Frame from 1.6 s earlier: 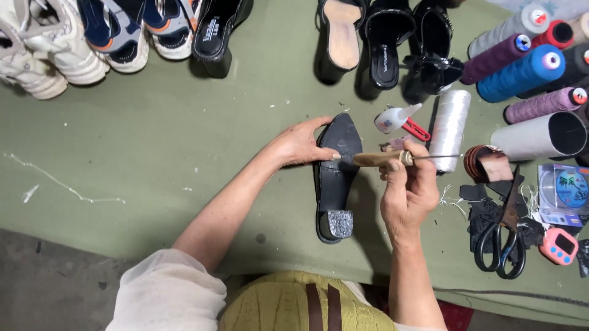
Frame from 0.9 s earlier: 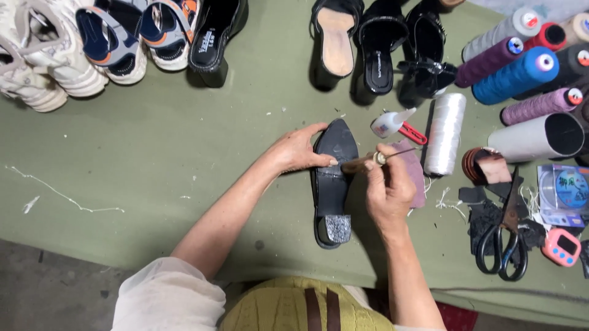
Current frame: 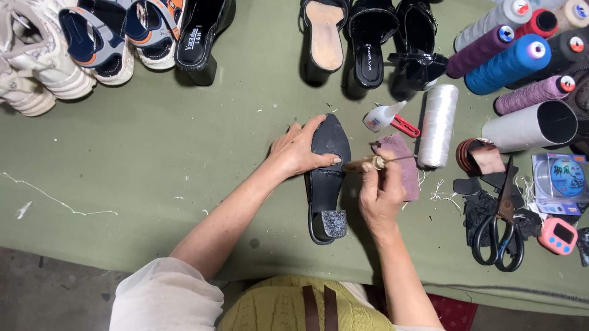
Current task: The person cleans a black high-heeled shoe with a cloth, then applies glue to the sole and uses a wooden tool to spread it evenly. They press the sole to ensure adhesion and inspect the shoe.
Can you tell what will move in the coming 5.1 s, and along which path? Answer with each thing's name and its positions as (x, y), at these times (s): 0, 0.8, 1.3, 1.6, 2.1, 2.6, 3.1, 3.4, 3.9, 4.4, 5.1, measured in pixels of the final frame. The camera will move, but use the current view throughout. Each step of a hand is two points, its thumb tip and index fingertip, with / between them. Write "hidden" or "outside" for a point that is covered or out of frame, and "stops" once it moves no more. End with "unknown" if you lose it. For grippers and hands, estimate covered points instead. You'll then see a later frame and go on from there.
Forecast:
wooden-handled awl: (372, 164) (372, 151) (358, 157) (324, 166) (349, 162) (345, 163) (365, 163) (366, 164) (382, 144) (357, 126) (346, 101)
left hand: (336, 160)/(322, 117) (334, 158)/(321, 116) (329, 151)/(321, 118) (328, 151)/(320, 118) (326, 152)/(317, 121) (328, 152)/(320, 121) (329, 156)/(320, 118) (329, 156)/(319, 118) (328, 158)/(319, 118) (327, 164)/(322, 114) (324, 163)/(314, 114)
right hand: (367, 163)/(380, 152) (367, 147)/(381, 135) (353, 158)/(365, 144) (312, 169)/(319, 154) (347, 166)/(359, 148) (340, 166)/(351, 152) (364, 165)/(375, 150) (363, 166)/(375, 153) (377, 138)/(391, 124) (352, 125)/(364, 109) (336, 97)/(345, 82)

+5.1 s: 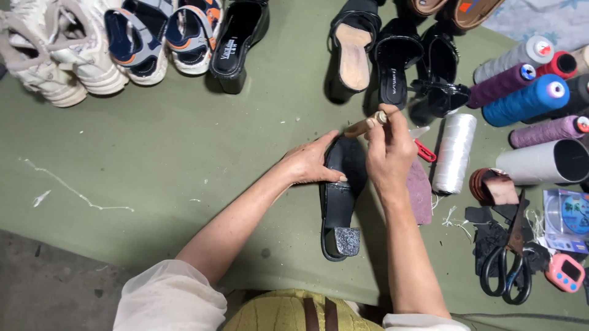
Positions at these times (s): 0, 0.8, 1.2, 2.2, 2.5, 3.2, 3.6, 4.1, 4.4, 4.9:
wooden-handled awl: (373, 121) (357, 171) (342, 174) (372, 181) (391, 186) (411, 184) (409, 165) (392, 142) (386, 135) (389, 145)
left hand: (344, 179)/(336, 131) (343, 159)/(340, 134) (340, 159)/(341, 134) (346, 176)/(338, 133) (345, 175)/(339, 134) (345, 175)/(338, 134) (347, 176)/(337, 135) (346, 177)/(338, 135) (348, 176)/(338, 135) (347, 172)/(340, 137)
right hand: (363, 117)/(373, 104) (355, 173)/(365, 158) (332, 177)/(338, 161) (371, 181)/(381, 167) (384, 184)/(394, 172) (410, 187)/(427, 175) (409, 161)/(421, 150) (390, 142)/(404, 128) (378, 132)/(392, 117) (379, 143)/(392, 131)

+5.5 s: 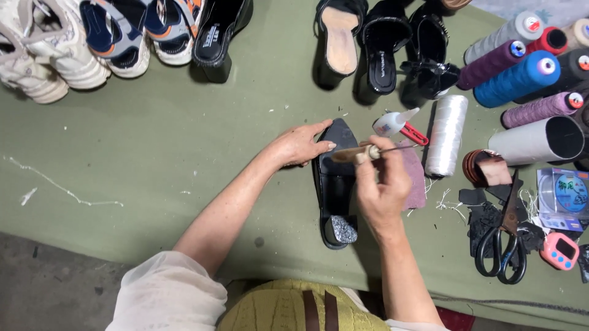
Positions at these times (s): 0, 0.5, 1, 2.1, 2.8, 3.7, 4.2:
wooden-handled awl: (365, 153) (353, 164) (381, 164) (376, 183) (391, 171) (400, 164) (395, 153)
left hand: (330, 146)/(329, 124) (331, 146)/(330, 124) (331, 146)/(330, 124) (334, 149)/(324, 156) (337, 168)/(318, 178) stops
right hand: (363, 154)/(373, 138) (348, 167)/(357, 150) (378, 162)/(389, 148) (380, 179)/(391, 168) (383, 171)/(406, 159) (392, 161)/(416, 149) (387, 151)/(403, 137)

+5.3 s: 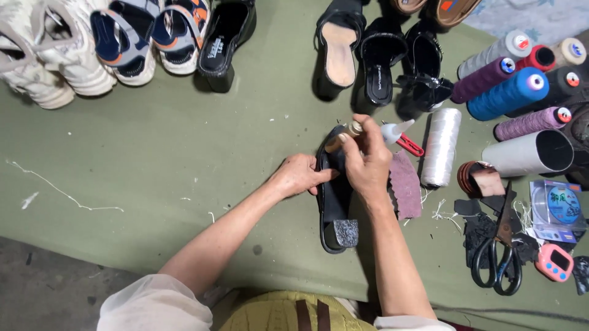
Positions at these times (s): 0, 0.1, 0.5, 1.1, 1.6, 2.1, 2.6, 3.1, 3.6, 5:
black pointed high-heeled shoe: (336, 188) (335, 188) (336, 188) (337, 187) (338, 188) (339, 189) (338, 189) (338, 190) (332, 183) (323, 164)
wooden-handled awl: (349, 133) (356, 133) (352, 141) (370, 162) (376, 167) (393, 177) (403, 176) (396, 160) (403, 154) (353, 202)
left hand: (335, 176)/(321, 183) (334, 176)/(319, 184) (333, 176)/(319, 183) (331, 176)/(317, 182) (331, 177)/(319, 182) (332, 177)/(320, 183) (332, 176)/(317, 181) (330, 177)/(317, 181) (325, 169)/(317, 171) (317, 155)/(310, 154)
right hand: (346, 136)/(359, 116) (351, 135)/(368, 117) (343, 143)/(356, 124) (365, 164)/(386, 147) (372, 170)/(390, 155) (387, 176)/(401, 170) (398, 176)/(421, 165) (380, 157)/(402, 141) (400, 155)/(422, 136) (349, 209)/(358, 188)

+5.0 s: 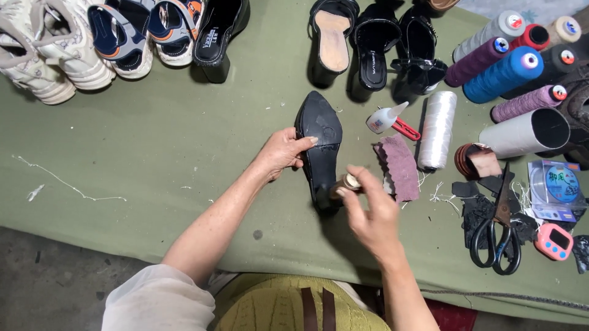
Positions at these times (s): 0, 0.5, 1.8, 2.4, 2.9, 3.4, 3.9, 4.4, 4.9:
wooden-handled awl: (348, 183) (379, 194) (350, 185) (374, 189) (372, 162) (366, 158) (357, 163) stops
pink cloth: (399, 166) (399, 166) (399, 166) (399, 166) (399, 166) (399, 166) (394, 138) (386, 135) (336, 137)
right hand: (344, 189)/(352, 168) (371, 197)/(388, 177) (346, 192)/(359, 171) (363, 197)/(381, 175) (366, 175)/(373, 153) (356, 170)/(369, 149) (377, 156)/(394, 141) (386, 150)/(387, 138) (338, 148)/(328, 144)

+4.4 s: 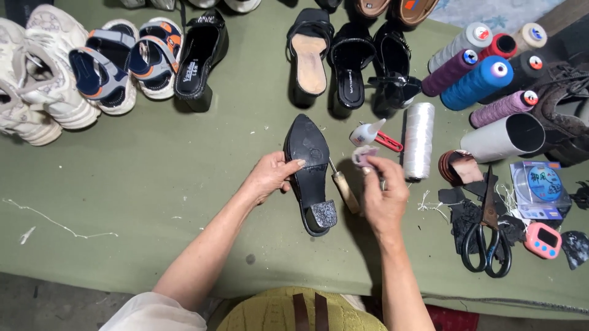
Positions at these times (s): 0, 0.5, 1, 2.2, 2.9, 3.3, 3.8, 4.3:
black pointed high-heeled shoe: (308, 172) (308, 172) (308, 172) (314, 172) (314, 173) (316, 175) (316, 182) (313, 183)
pink cloth: (365, 157) (317, 162) (395, 175) (403, 205) stops
left hand: (304, 162)/(300, 164) (304, 163)/(298, 164) (305, 162)/(296, 164) (320, 163)/(309, 156) (319, 170)/(308, 157) (319, 165)/(309, 157) (312, 150)/(308, 148) (306, 151)/(301, 153)
right hand: (369, 168)/(368, 157) (322, 169)/(312, 166) (398, 185)/(393, 175) (319, 164)/(329, 143) (320, 162)/(330, 136) (326, 162)/(332, 146) (327, 153)/(328, 140) (322, 150)/(325, 133)

